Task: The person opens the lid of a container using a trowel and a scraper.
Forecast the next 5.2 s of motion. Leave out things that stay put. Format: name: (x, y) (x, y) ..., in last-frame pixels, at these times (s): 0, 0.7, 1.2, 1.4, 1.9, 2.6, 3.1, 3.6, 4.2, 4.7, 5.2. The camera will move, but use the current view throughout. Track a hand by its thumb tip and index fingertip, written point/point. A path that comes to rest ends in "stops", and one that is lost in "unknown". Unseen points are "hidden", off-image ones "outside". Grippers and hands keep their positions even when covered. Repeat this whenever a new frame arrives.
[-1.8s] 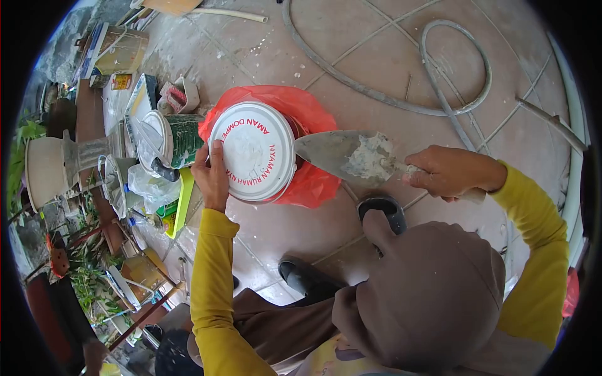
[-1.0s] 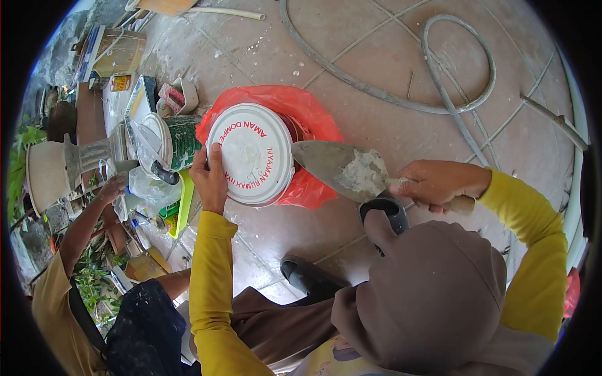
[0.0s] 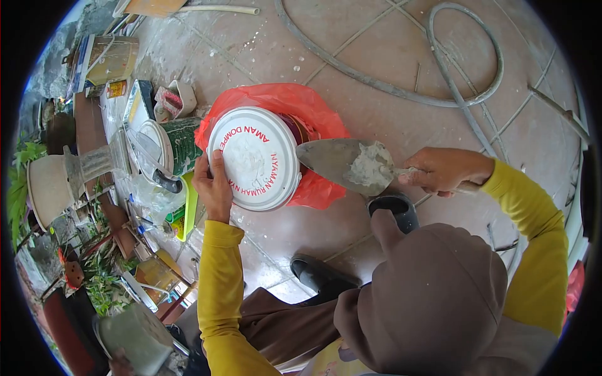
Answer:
metal trowel with wooden handle: (364, 167) (378, 165) (367, 166) (371, 169) (376, 171) (372, 151) (369, 153) (371, 173) (378, 153) (369, 167) (372, 168)
left hand: (217, 153)/(219, 156) (216, 153)/(220, 154) (216, 152)/(221, 154) (215, 152)/(220, 151) (217, 144)/(214, 139) (218, 143)/(216, 138) (217, 142)/(217, 137) (216, 142)/(217, 138) (216, 149)/(214, 144) (205, 158)/(207, 154) (234, 155)/(210, 133)
right hand: (403, 180)/(419, 188) (413, 192)/(452, 199) (406, 177)/(418, 184) (398, 175)/(399, 188) (385, 157)/(376, 167) (381, 147)/(374, 154) (377, 146)/(375, 157) (380, 168)/(368, 177) (385, 151)/(396, 155) (382, 163)/(380, 172) (379, 160)/(373, 168)

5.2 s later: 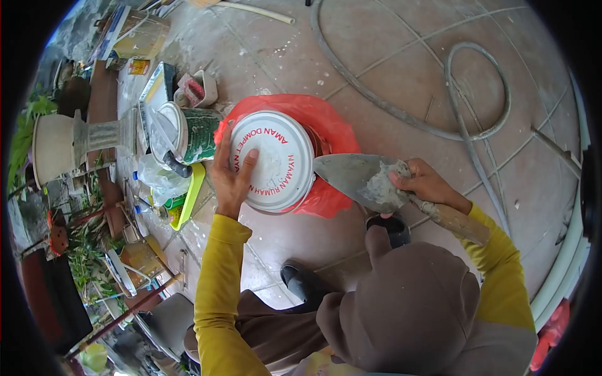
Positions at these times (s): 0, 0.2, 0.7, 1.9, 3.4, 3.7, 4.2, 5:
metal trowel with wooden handle: (379, 183) (378, 184) (372, 179) (372, 172) (351, 178) (400, 174) (448, 135) (418, 166)
left hand: (254, 150)/(234, 125) (256, 150)/(235, 126) (256, 150)/(234, 129) (257, 148)/(235, 129) (254, 160)/(236, 132) (233, 133)/(233, 125) (230, 163)/(240, 158) (235, 147)/(238, 138)
right hand: (387, 176)/(380, 184) (386, 176)/(380, 182) (378, 169)/(372, 178) (374, 159)/(372, 171) (343, 171)/(339, 166) (411, 161)/(404, 152) (446, 170)/(436, 152) (434, 197)/(433, 171)

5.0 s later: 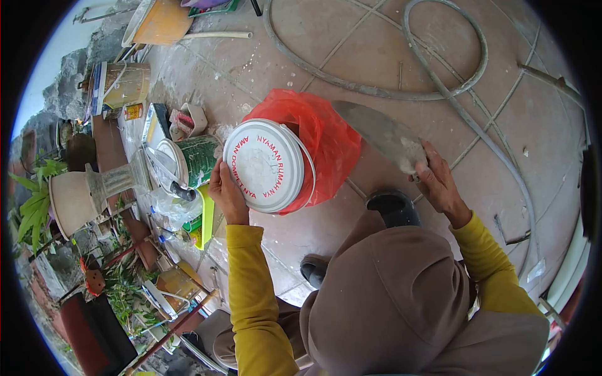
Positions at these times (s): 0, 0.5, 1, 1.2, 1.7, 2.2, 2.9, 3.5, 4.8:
metal trowel with wooden handle: (389, 137) (361, 180) (361, 177) (361, 174) (362, 154) (360, 159) (364, 177) stops
right hand: (413, 165)/(409, 137) (379, 193)/(386, 164) (379, 190)/(386, 158) (380, 186)/(386, 155) (382, 161)/(382, 132) (380, 165)/(379, 137) (381, 185)/(382, 154) (381, 190)/(384, 161) (381, 190)/(386, 160)

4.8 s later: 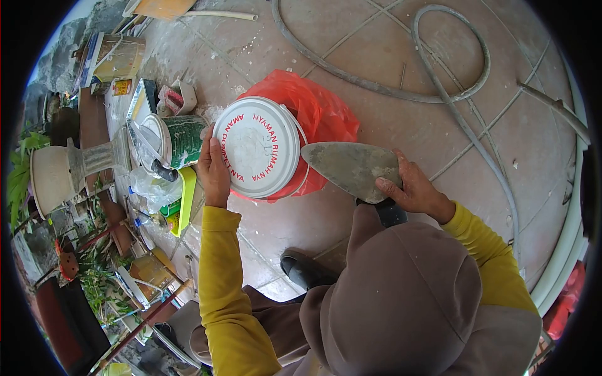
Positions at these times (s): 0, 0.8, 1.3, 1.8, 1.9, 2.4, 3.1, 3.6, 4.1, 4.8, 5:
metal trowel with wooden handle: (361, 170) (357, 167) (360, 167) (360, 165) (360, 165) (359, 165) (364, 146) (360, 150) (359, 149) (352, 146) (354, 146)
right hand: (378, 183)/(384, 154) (375, 180)/(381, 151) (377, 181)/(384, 147) (378, 181)/(388, 145) (377, 180)/(387, 146) (378, 179)/(385, 146) (384, 157)/(391, 124) (379, 163)/(381, 129) (375, 161)/(373, 129) (370, 153)/(364, 133) (370, 158)/(365, 135)

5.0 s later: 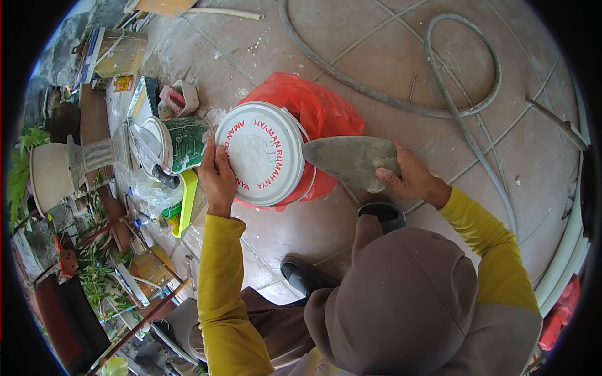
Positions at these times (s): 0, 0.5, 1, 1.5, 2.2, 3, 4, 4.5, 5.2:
metal trowel with wooden handle: (360, 162) (360, 167) (363, 148) (368, 155) (365, 147) (364, 160) (368, 164) (373, 146) (366, 159)
left hand: (219, 146)/(214, 135) (248, 156)/(218, 130) (291, 189)/(249, 133) (265, 184)/(228, 135) (254, 162)/(223, 133) (252, 162)/(220, 134) (240, 144)/(220, 128) stops
right hand: (376, 175)/(372, 150) (376, 182)/(375, 155) (382, 162)/(376, 135) (389, 168)/(388, 136) (385, 153)/(377, 126) (383, 178)/(385, 147) (388, 183)/(396, 151) (392, 154)/(385, 121) (386, 170)/(394, 147)

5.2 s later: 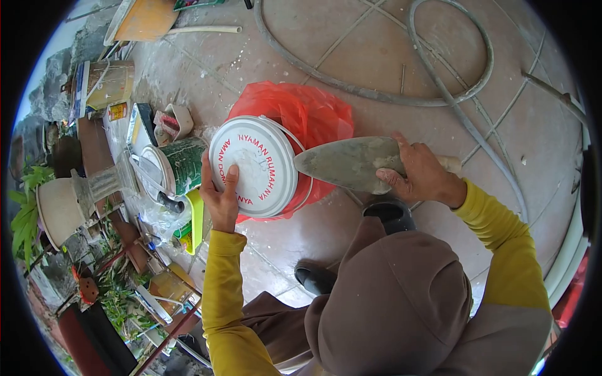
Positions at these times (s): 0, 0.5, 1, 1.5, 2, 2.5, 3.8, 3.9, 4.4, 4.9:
paint bucket with white lid and red plastic bag wrapping: (253, 166) (254, 166) (254, 165) (255, 166) (256, 159) (255, 158) (257, 152) stops
metal trowel with wooden handle: (361, 164) (360, 164) (358, 190) (362, 175) (358, 176) (363, 187) (366, 174) (366, 179) (367, 176) (366, 160)
left hand: (234, 165)/(214, 150) (235, 165)/(215, 148) (229, 164)/(214, 149) (230, 165)/(217, 148) (229, 161)/(220, 146) (225, 156)/(218, 142) (224, 153)/(216, 140) (224, 153)/(215, 138) (218, 146)/(217, 131) (219, 145)/(216, 130)
right hand: (382, 173)/(389, 147) (378, 176)/(387, 139) (374, 210)/(395, 176) (381, 187)/(376, 152) (374, 190)/(374, 163) (378, 209)/(401, 171) (381, 195)/(398, 157) (380, 200)/(397, 161) (381, 196)/(387, 161) (381, 173)/(388, 139)

